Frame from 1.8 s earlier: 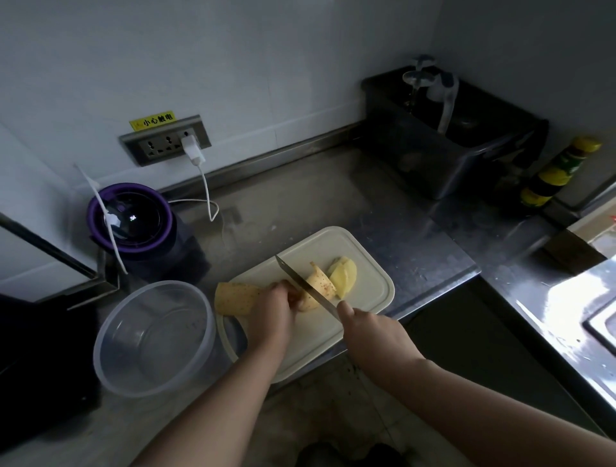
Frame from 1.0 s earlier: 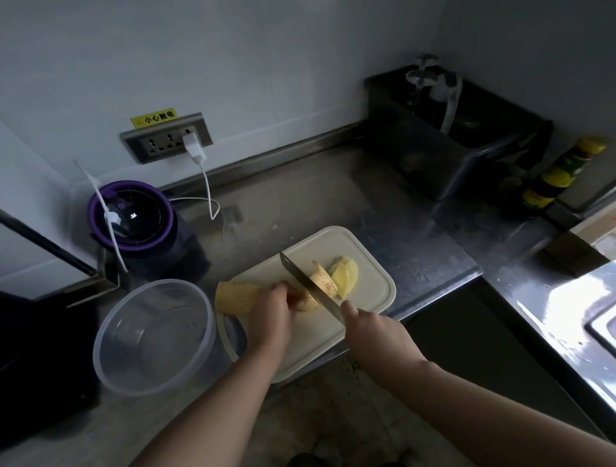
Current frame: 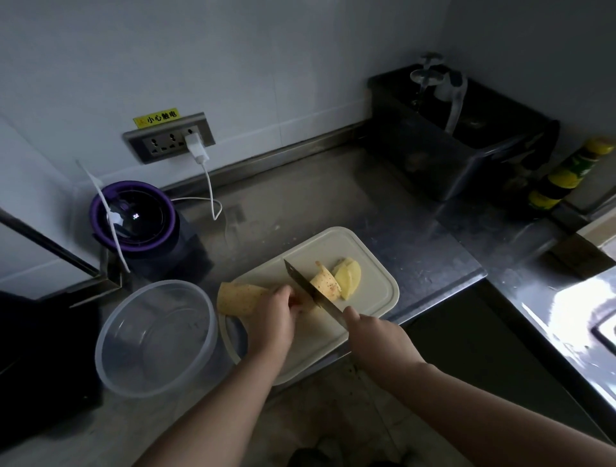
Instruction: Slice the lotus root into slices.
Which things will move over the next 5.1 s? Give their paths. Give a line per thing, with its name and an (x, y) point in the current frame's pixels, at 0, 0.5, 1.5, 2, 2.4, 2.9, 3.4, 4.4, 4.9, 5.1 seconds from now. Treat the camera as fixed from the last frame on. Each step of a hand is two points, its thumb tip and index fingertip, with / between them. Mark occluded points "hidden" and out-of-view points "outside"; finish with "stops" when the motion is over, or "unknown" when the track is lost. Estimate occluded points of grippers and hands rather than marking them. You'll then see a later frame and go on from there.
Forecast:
steel kitchen knife: (317, 295) (308, 293) (306, 296) (308, 304) (306, 297) (301, 299) (309, 308) (309, 305) (384, 265) (390, 267)
small lotus root end piece: (304, 299) (304, 305) (302, 306) (301, 305) (300, 304) (301, 307) (299, 315) (295, 330) (300, 336) (300, 336)
left hand: (295, 300)/(295, 290) (302, 300)/(299, 299) (300, 299)/(297, 299) (291, 300)/(291, 292) (298, 300)/(297, 301) (298, 301)/(293, 304) (289, 302)/(289, 296) (297, 326)/(289, 333) (319, 295)/(302, 266) (348, 280)/(333, 244)
right hand: (348, 332)/(338, 306) (344, 337)/(335, 305) (340, 337)/(331, 306) (335, 345)/(329, 313) (339, 335)/(329, 307) (339, 342)/(328, 308) (340, 346)/(331, 315) (341, 344)/(331, 316) (403, 287)/(399, 278) (408, 287)/(403, 281)

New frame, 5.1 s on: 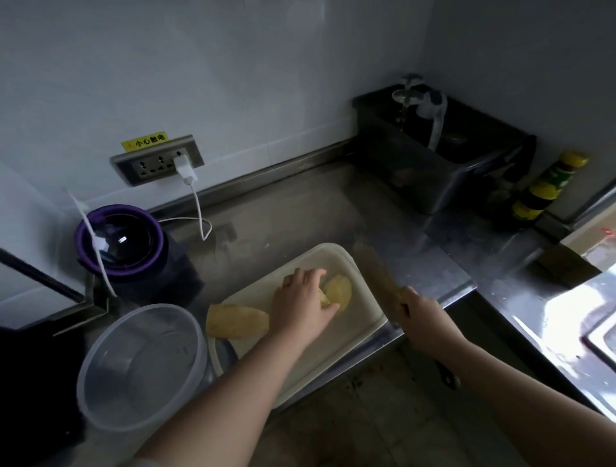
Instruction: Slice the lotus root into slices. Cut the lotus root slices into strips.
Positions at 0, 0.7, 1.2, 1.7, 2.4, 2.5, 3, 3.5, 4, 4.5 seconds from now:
steel kitchen knife: (380, 282) (377, 282) (365, 284) (351, 293) (342, 295) (341, 296) (327, 290) (303, 282) (342, 276) (347, 284)
stack of lotus root slices: (321, 298) (334, 307) (312, 313) (321, 305) (321, 297) (320, 302) (314, 297) (296, 287) (279, 295) (279, 295)
small lotus root end piece: (292, 356) (292, 356) (292, 356) (292, 356) (292, 356) (292, 356) (292, 356) (292, 356) (290, 354) (319, 336)
pale yellow lotus root slices: (338, 292) hidden hidden (328, 290) hidden hidden hidden hidden (291, 286) (291, 286)
left hand: (338, 298)/(322, 261) (347, 289)/(340, 268) (347, 300)/(343, 290) (338, 295)/(322, 273) (334, 294)/(313, 271) (328, 318)/(305, 278) (311, 304)/(300, 271) (293, 293)/(281, 267) (285, 348)/(305, 329) (326, 336)/(321, 321)
right hand: (398, 302)/(394, 296) (390, 297)/(390, 300) (385, 303)/(380, 303) (373, 311)/(368, 310) (364, 324)/(360, 309) (364, 325)/(358, 309) (348, 321)/(341, 306) (326, 305)/(318, 293) (362, 297)/(358, 291) (367, 301)/(362, 298)

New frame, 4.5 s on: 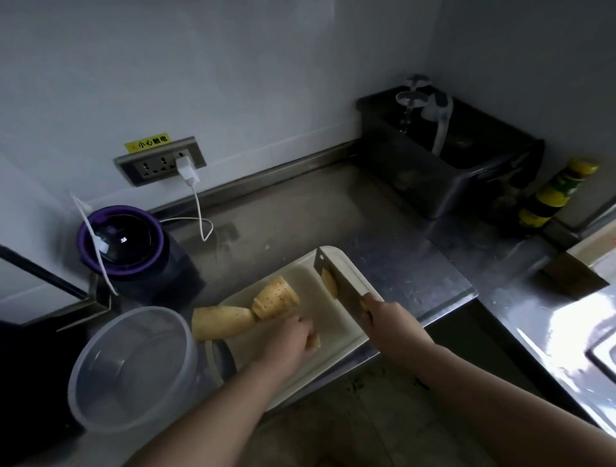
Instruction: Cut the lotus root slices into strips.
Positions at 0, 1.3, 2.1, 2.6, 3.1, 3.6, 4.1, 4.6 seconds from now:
steel kitchen knife: (344, 289) (303, 286) (323, 287) (323, 282) (345, 282) (353, 280) (352, 283) (359, 287)
stack of lotus root slices: (275, 299) (294, 295) (299, 296) (291, 293) (295, 298) (288, 303) (281, 308) (276, 297)
pale yellow lotus root slices: (287, 290) hidden hidden (302, 289) (304, 290) (301, 290) (297, 290) (293, 289)
left hand: (321, 341)/(317, 326) (295, 278)/(289, 270) (300, 278)/(292, 271) (290, 280)/(294, 271) (300, 273)/(304, 261) (315, 292)/(306, 278) (309, 292)/(311, 277) (322, 337)/(321, 321)
right hand: (363, 307)/(358, 304) (324, 309)/(315, 296) (342, 305)/(336, 297) (351, 304)/(342, 294) (362, 298)/(356, 293) (371, 295)/(369, 293) (373, 299)/(369, 299) (378, 304)/(376, 302)

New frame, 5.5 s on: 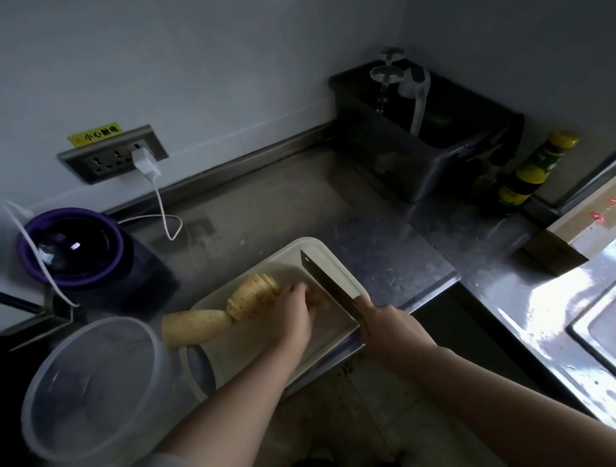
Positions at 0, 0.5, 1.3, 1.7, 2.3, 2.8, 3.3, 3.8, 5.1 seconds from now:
steel kitchen knife: (331, 287) (323, 293) (320, 294) (316, 287) (310, 281) (314, 287) (311, 288) (312, 280) (327, 290)
left hand: (310, 298)/(304, 280) (319, 313)/(323, 301) (323, 329)/(316, 293) (329, 332)/(315, 295) (335, 328)/(312, 287) (324, 328)/(303, 287) (327, 328)/(310, 294) (315, 320)/(306, 291) (301, 311)/(297, 285)
right hand: (359, 319)/(350, 300) (360, 330)/(347, 302) (357, 336)/(346, 310) (352, 325)/(340, 301) (345, 318)/(334, 296) (349, 330)/(335, 299) (346, 333)/(334, 302) (351, 314)/(337, 294) (353, 322)/(346, 301)

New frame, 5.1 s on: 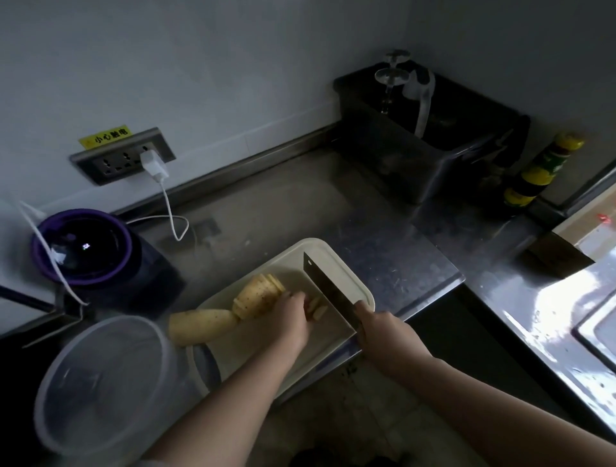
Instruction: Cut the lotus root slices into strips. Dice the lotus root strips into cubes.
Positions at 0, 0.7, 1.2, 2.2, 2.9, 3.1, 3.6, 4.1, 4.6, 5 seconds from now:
steel kitchen knife: (331, 291) (333, 295) (322, 300) (333, 271) (354, 252) (354, 258) (323, 269) (353, 261) (341, 265) (336, 263)
small lotus root end piece: (316, 308) (316, 308) (314, 309) (318, 299) (331, 274) (311, 272) stops
pale yellow lotus root slices: (274, 286) (274, 286) (274, 286) (274, 286) (275, 287) (276, 287) (276, 288) (282, 289) (287, 288) (288, 284)
left hand: (306, 311)/(301, 286) (315, 311)/(307, 290) (317, 312)/(307, 299) (317, 303)/(310, 288) (314, 262)/(311, 251) (314, 259)/(309, 249) (267, 283)/(262, 258) (281, 294)/(280, 271) (284, 287)/(284, 272) (287, 267)/(290, 263)
right hand: (357, 323)/(350, 302) (357, 328)/(352, 303) (357, 339)/(345, 306) (364, 301)/(354, 287) (379, 282)/(377, 281) (381, 289)/(377, 284) (342, 292)/(335, 281) (368, 288)/(365, 281) (358, 290)/(352, 277) (355, 289)/(350, 277)

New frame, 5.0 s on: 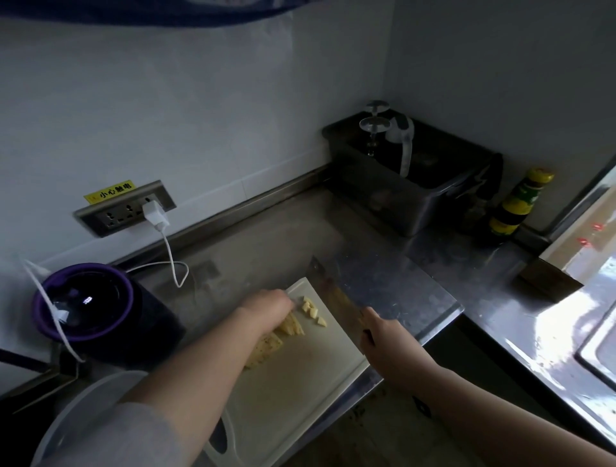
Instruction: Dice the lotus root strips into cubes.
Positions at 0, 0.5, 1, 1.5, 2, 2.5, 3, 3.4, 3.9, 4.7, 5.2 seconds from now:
steel kitchen knife: (338, 301) (325, 331) (327, 324) (334, 336) (326, 338) (328, 335) (325, 338) (328, 337) (323, 338) (319, 339) (318, 340)
pale yellow lotus root slices: (291, 324) (287, 352) (310, 357) (316, 355) (316, 351) (318, 348) (319, 348) (317, 347) stops
left hand: (289, 307)/(292, 303) (289, 353)/(289, 358) (308, 359)/(318, 372) (309, 361)/(311, 354) (312, 360)/(315, 355) (304, 352)/(301, 327) (301, 351)/(299, 331) (314, 357)/(301, 329) (307, 344)/(302, 337) (306, 348)/(301, 342) (301, 350)/(298, 338)
right hand: (358, 327)/(352, 315) (357, 345)/(347, 342) (359, 344)/(349, 337) (359, 365)/(352, 352) (356, 374)/(342, 345) (353, 370)/(345, 343) (353, 373)/(341, 345) (354, 371)/(344, 346) (360, 377)/(343, 346) (353, 386)/(338, 347) (348, 385)/(335, 348)

